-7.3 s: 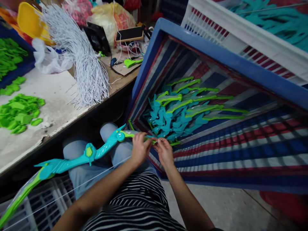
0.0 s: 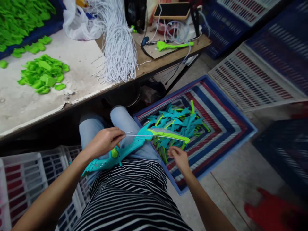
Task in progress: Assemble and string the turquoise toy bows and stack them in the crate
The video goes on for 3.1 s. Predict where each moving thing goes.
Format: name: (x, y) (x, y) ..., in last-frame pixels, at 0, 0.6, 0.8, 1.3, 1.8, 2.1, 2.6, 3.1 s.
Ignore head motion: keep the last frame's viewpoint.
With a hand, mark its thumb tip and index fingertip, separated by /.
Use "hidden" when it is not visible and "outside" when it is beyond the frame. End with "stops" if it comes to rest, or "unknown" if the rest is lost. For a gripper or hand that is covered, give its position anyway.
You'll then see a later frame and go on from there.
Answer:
turquoise toy bow with green tips: (115, 155) (120, 151) (122, 150) (119, 150) (111, 142) (112, 142) (114, 139) (113, 136)
white bowstring: (137, 135) (156, 144) (158, 147) (183, 148) (232, 150) (184, 132) (159, 139) (193, 108)
left hand: (125, 138)/(126, 140) (146, 155)/(145, 158) (148, 159)/(144, 163) (135, 151)/(140, 139) (140, 136)/(142, 120) (181, 148)/(180, 150) (172, 102)/(173, 109) (185, 107)/(187, 109)

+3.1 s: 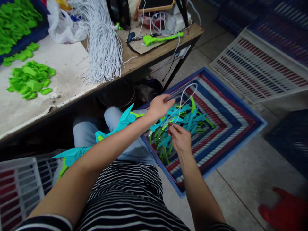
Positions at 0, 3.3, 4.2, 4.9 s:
turquoise toy bow with green tips: (101, 137) (82, 145) (103, 146) (104, 147)
white bowstring: (181, 103) (48, 201) (50, 182) (55, 180)
left hand: (173, 102)/(174, 104) (16, 203)/(50, 183) (1, 182)/(18, 174) (4, 180)/(21, 174)
right hand: (167, 127)/(167, 126) (79, 153)/(78, 148) (82, 154)/(84, 147) (82, 155)/(82, 148)

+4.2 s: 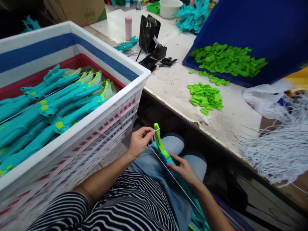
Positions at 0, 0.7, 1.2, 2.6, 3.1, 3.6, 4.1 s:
turquoise toy bow with green tips: (185, 186) (187, 190) (180, 182) (174, 152) (166, 143) (190, 188) (177, 163)
white bowstring: (176, 180) (176, 182) (166, 174) (165, 124) (145, 142) (148, 151) (160, 174)
left hand: (155, 131)/(155, 132) (155, 131)/(154, 132) (156, 131)/(153, 129) (156, 134)/(161, 135) (141, 123)/(142, 123) (147, 130)/(144, 131) (146, 131)/(143, 132)
right hand: (166, 162)/(163, 152) (166, 162)/(163, 152) (164, 144)/(162, 134) unknown

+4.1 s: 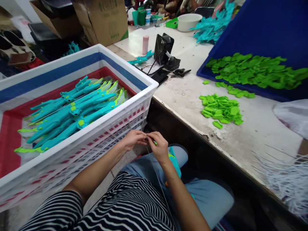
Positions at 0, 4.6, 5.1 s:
right hand: (148, 136)/(145, 136) outside outside

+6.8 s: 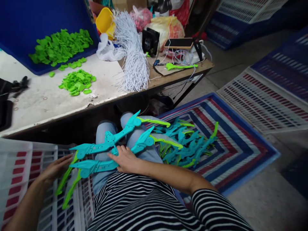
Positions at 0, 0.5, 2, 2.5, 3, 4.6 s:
turquoise toy bow with green tips: (113, 139) (114, 137) (119, 129) (119, 131) (122, 128) (118, 128)
turquoise toy bow with green tips: (114, 162) (118, 154) (118, 154) (118, 154) (118, 154) (120, 151)
small green plastic cap: hidden hidden (111, 124) (115, 127) (117, 127) (117, 127)
right hand: (116, 166)/(107, 152) (114, 134)/(113, 132) (116, 127)/(113, 126) (118, 130)/(116, 129) (118, 128)/(117, 123) (117, 145)/(113, 143)

